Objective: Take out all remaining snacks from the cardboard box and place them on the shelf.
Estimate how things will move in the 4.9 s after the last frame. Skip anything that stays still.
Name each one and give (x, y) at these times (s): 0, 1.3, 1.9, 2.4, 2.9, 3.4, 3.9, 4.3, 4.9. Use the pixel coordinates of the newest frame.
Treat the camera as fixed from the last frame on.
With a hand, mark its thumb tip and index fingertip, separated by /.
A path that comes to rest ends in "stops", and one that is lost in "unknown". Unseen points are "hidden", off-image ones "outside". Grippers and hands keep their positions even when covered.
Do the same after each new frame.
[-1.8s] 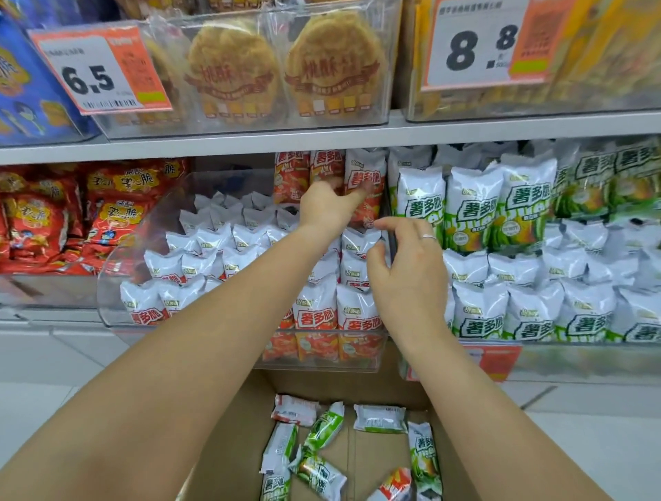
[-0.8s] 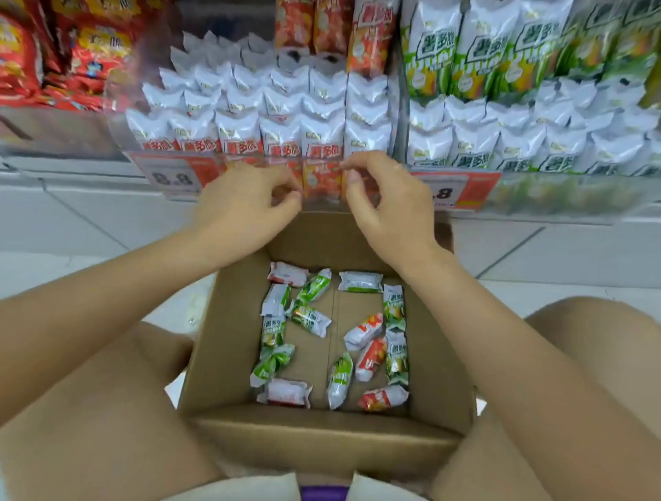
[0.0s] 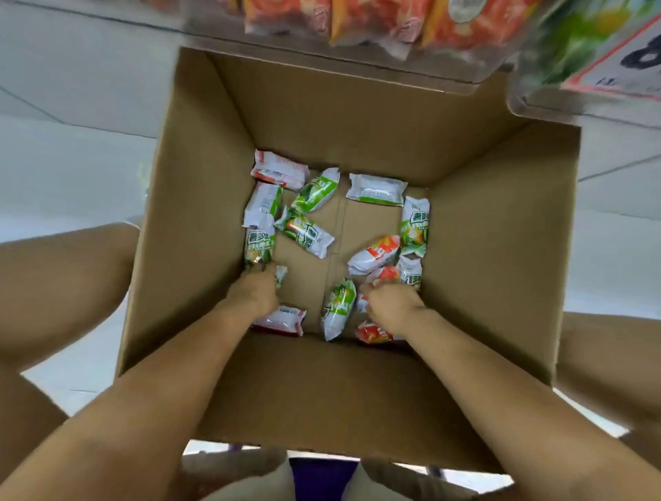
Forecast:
green and white snack packet: (271, 279) (272, 287) (286, 372) hidden hidden hidden hidden hidden hidden
green and white snack packet: (338, 309) (341, 329) (417, 234) outside hidden hidden hidden outside outside
left hand: (277, 294)/(272, 264) (297, 253)/(281, 230) (260, 119)/(372, 150) (623, 276)/outside unknown
right hand: (373, 301)/(365, 286) (334, 334)/(350, 325) (379, 299)/(404, 181) outside/(639, 21) unknown

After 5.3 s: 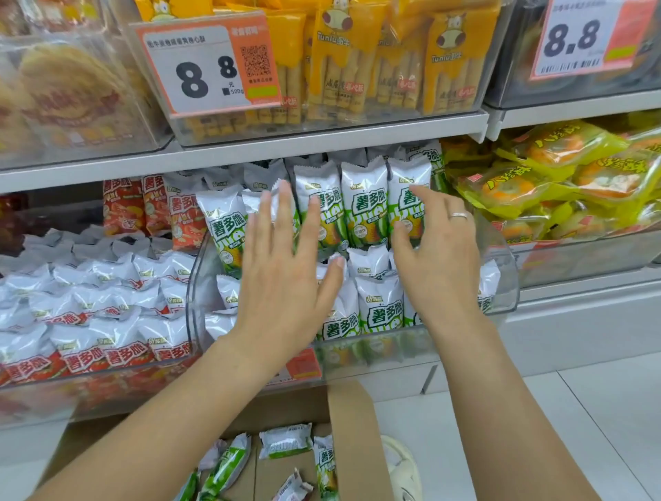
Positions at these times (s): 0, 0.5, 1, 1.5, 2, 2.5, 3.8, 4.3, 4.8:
left hand: (337, 252)/(310, 195) (299, 233)/(273, 174) (246, 231)/(247, 198) (260, 254)/(250, 200) outside/(110, 489) outside outside outside (130, 498)/(157, 496)
right hand: (401, 222)/(414, 186) (366, 247)/(377, 211) (325, 251)/(327, 226) (312, 260)/(314, 236) outside outside outside outside outside

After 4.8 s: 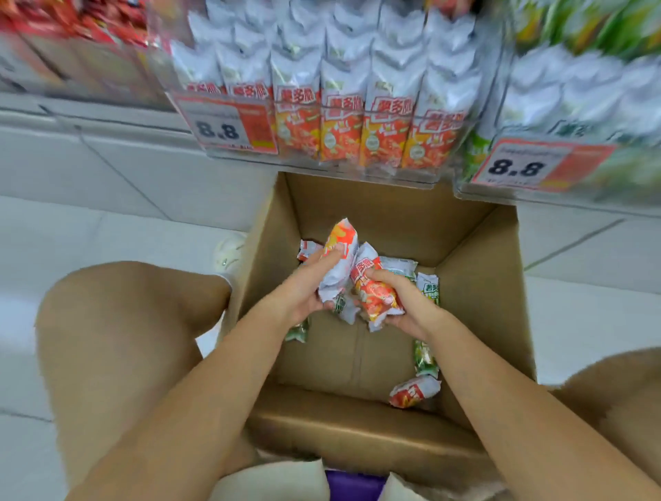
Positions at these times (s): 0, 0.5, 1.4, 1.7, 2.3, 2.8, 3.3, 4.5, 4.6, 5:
red and white snack packet: (338, 258) (372, 175) outside outside outside outside outside outside outside outside
red and white snack packet: (374, 288) (423, 220) outside outside outside outside stops
left hand: (342, 249)/(354, 257) (371, 197)/(361, 170) outside outside outside outside outside outside outside outside
right hand: (358, 277)/(354, 285) (405, 197)/(392, 192) outside outside outside (380, 13)/outside (390, 15)/outside (474, 70)/(477, 33) (475, 71)/(476, 33) (470, 85)/(475, 43)

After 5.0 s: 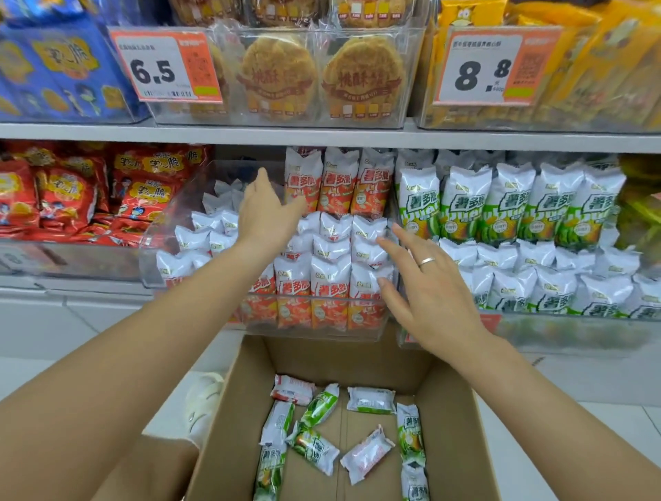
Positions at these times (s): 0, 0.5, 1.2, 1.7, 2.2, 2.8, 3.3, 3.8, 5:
red and white snack packet: hidden outside outside outside (307, 482) (310, 468) (299, 437) (304, 412) (312, 346)
red and white snack packet: (368, 454) (368, 454) (368, 454) (368, 454) (367, 450) (354, 476) (342, 419) (353, 379) (388, 346)
left hand: (304, 190)/(259, 164) (324, 420)/(334, 414) outside outside (318, 451)/(312, 461) (314, 438)/(307, 448) (312, 413)/(323, 407) (314, 378)/(338, 377) (303, 355)/(316, 337)
right hand: (381, 274)/(382, 242) (384, 441)/(379, 430) outside outside (359, 458)/(359, 441) (348, 494)/(359, 469) (325, 431)/(328, 429) (365, 384)/(348, 383) (380, 365)/(377, 342)

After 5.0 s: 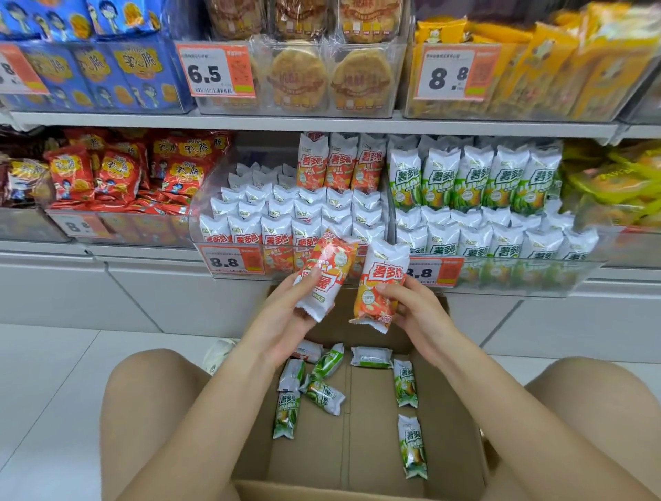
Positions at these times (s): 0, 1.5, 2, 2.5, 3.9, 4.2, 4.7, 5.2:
red and white snack packet: (325, 275) (339, 177) stops
red and white snack packet: (380, 284) (369, 173) stops
green and white snack packet: (292, 374) (292, 374) (292, 374) hidden (282, 409) (306, 416) (319, 403) (309, 342)
green and white snack packet: (323, 395) (323, 395) (323, 395) (323, 395) (342, 415) (342, 421) (342, 390) (366, 341)
left hand: (320, 276)/(328, 270) (346, 185)/(330, 170) (312, 208)/(312, 195) (308, 352)/(310, 355) (290, 414)/(298, 401) (305, 409)/(301, 405) (325, 399)/(318, 390) (310, 341)/(307, 333)
right hand: (374, 288)/(371, 276) (369, 193)/(376, 164) (378, 227)/(375, 214) (374, 361)/(369, 361) (339, 429)/(353, 416) (335, 431)/(349, 422) (325, 390)/(329, 387) (355, 347)/(355, 349)

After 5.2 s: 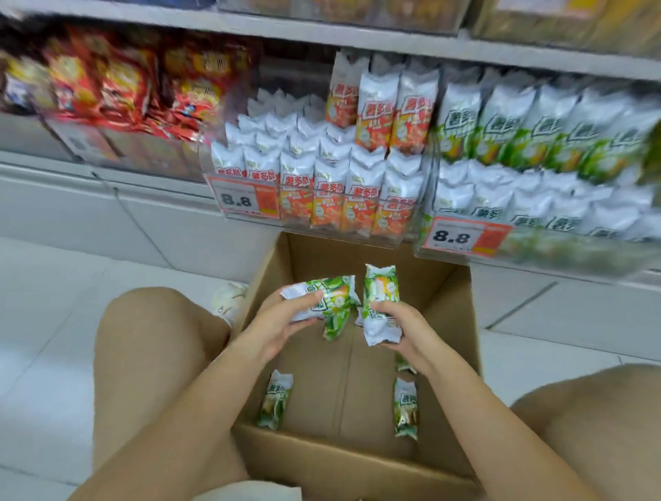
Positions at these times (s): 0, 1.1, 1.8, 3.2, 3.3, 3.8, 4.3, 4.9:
green and white snack packet: (321, 297) (505, 236) (495, 141) (455, 149) (458, 147) (463, 143) (463, 143) hidden
green and white snack packet: (381, 304) (564, 241) outside (657, 147) (657, 147) (657, 147) (657, 147) hidden
green and white snack packet: (275, 400) (275, 400) (275, 400) (275, 400) (275, 400) (275, 400) (275, 400) (282, 384)
left hand: (322, 296)/(320, 288) (556, 207)/(552, 196) (546, 120)/(511, 115) (491, 139)/(444, 114) (486, 144)/(442, 101) (464, 182)/(453, 122) (341, 296)/(351, 295) (285, 388)/(287, 387)
right hand: (369, 309)/(369, 310) (545, 225)/(549, 212) outside (560, 204)/(551, 188) (559, 204)/(555, 187) (498, 232)/(494, 215) (410, 320)/(403, 316) (390, 402)/(403, 397)

